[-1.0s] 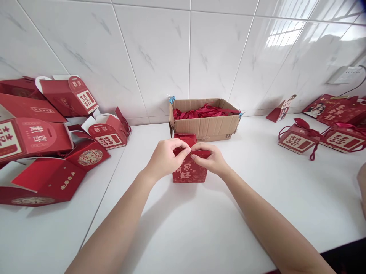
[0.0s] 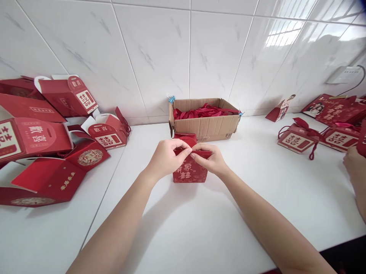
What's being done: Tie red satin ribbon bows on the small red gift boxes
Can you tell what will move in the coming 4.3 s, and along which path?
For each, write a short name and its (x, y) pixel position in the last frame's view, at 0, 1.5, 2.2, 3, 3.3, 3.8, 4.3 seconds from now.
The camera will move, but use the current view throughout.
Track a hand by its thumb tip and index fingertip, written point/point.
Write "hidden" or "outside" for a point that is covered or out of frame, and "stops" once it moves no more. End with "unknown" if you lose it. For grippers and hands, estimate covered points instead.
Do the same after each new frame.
red floral-patterned gift box: (191, 168) (213, 169) (237, 156) (252, 146) (261, 137) stops
small red gift box with gold emblem and cord handles: (185, 139) (182, 151) (182, 151) (182, 153) (182, 153) (182, 153) (180, 156)
left hand: (191, 149)/(191, 154) (186, 163)/(186, 153) (183, 160)/(176, 134) (182, 158)/(172, 132) (163, 135)/(169, 135) (167, 141)/(172, 139) (170, 144)/(174, 141)
right hand: (192, 155)/(189, 155) (223, 149)/(212, 148) (248, 146)/(241, 142) (226, 172)/(221, 164) (231, 157)/(228, 149) (236, 151)/(234, 145) (221, 107)/(217, 105)

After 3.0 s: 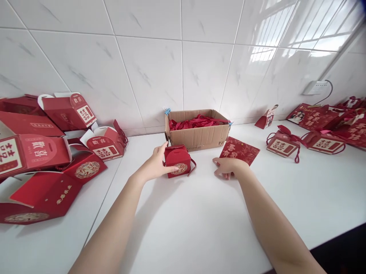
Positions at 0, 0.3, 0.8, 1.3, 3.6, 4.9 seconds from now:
red floral-patterned gift box: (240, 153) (248, 146) stops
small red gift box with gold emblem and cord handles: (178, 161) (178, 162) (178, 161) (176, 164) (179, 166) (180, 204)
left hand: (178, 167)/(169, 142) (160, 146)/(166, 145) (164, 151)/(169, 148) (167, 154)/(170, 151) (168, 158)/(169, 151) (179, 202)/(183, 190)
right hand: (220, 178)/(215, 171) (225, 164)/(222, 156) (229, 158)/(227, 152) (212, 118)/(209, 117) unknown

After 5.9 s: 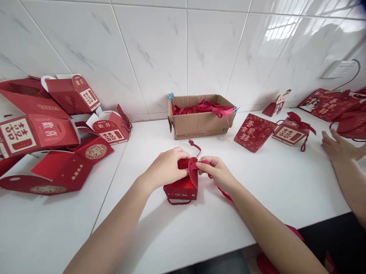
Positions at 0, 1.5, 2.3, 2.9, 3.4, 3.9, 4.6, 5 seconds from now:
small red gift box with gold emblem and cord handles: (182, 183) (183, 170) (178, 156) (184, 162) stops
red satin ribbon: (226, 194) (151, 136) (191, 147) (197, 143) (196, 157) (196, 157) (207, 167) (206, 165)
left hand: (192, 169)/(192, 169) (91, 114)/(90, 113) (166, 133)/(168, 135) (186, 150)/(182, 151) (175, 148)/(172, 143) (175, 149)/(173, 142) (172, 143)/(171, 139) (174, 143)/(172, 141)
right hand: (196, 164)/(204, 172) (187, 172)/(192, 142) (186, 130)/(179, 131) (213, 106)/(210, 112) (181, 142)/(186, 149) (182, 145)/(189, 152) (176, 147)/(183, 154) (176, 145)/(184, 153)

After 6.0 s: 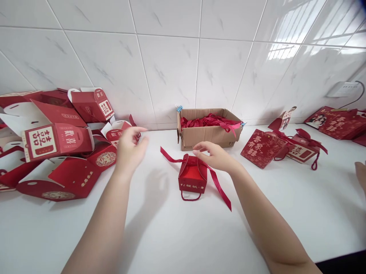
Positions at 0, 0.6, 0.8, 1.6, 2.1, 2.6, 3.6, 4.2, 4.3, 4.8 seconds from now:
left hand: (149, 137)/(147, 131) (188, 166)/(185, 168) (189, 166)/(185, 169) (191, 170)/(185, 172) (190, 169)/(191, 169) (191, 168)/(192, 169) (169, 170)/(155, 177) (179, 176)/(177, 164) (180, 168)/(178, 162) (178, 141)/(185, 140)
right hand: (194, 152)/(194, 151) (204, 167)/(208, 169) (205, 168)/(209, 168) (206, 164)/(205, 162) (202, 167)/(201, 167) (199, 171)/(199, 170) (210, 155)/(215, 160) (217, 186)/(213, 181) (217, 179)/(212, 178) (213, 150)/(202, 160)

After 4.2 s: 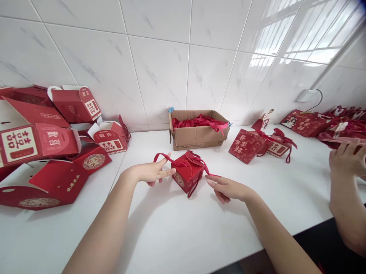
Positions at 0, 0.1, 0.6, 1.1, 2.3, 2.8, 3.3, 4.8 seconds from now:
red satin ribbon: (187, 161) (187, 160) (186, 160) (183, 167) (187, 158) (187, 158) (185, 159) (187, 144)
left hand: (173, 174)/(171, 164) (174, 167)/(172, 161) (172, 140)/(178, 139) (166, 135)/(173, 135) (168, 120)/(174, 120) (173, 119)/(170, 118) (173, 118)/(170, 119) (194, 133)/(194, 132)
right hand: (208, 182)/(205, 177) (208, 175)/(204, 175) (205, 149)/(195, 159) (208, 155)/(204, 157) (198, 129)/(198, 121) (203, 125)/(205, 120) (204, 126)/(206, 125) (183, 155)/(187, 154)

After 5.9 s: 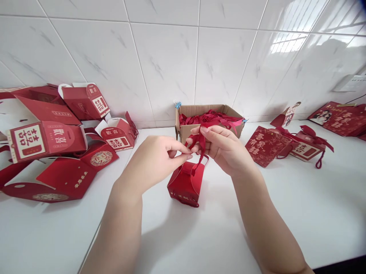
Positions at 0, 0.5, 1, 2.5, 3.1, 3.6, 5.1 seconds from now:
red satin ribbon: (200, 141) (197, 146) (195, 140) (190, 164) (189, 166) (190, 169) (189, 170)
left hand: (189, 156)/(190, 159) (192, 137)/(196, 138) (186, 134)/(185, 140) (148, 143)/(141, 150) (143, 152)/(139, 153) (136, 156)/(132, 159) unknown
right hand: (202, 129)/(194, 135) (201, 140)/(197, 152) (202, 139)/(194, 149) (236, 165)/(229, 167) (239, 167)/(238, 174) (237, 171)/(239, 178) (239, 168)/(241, 176)

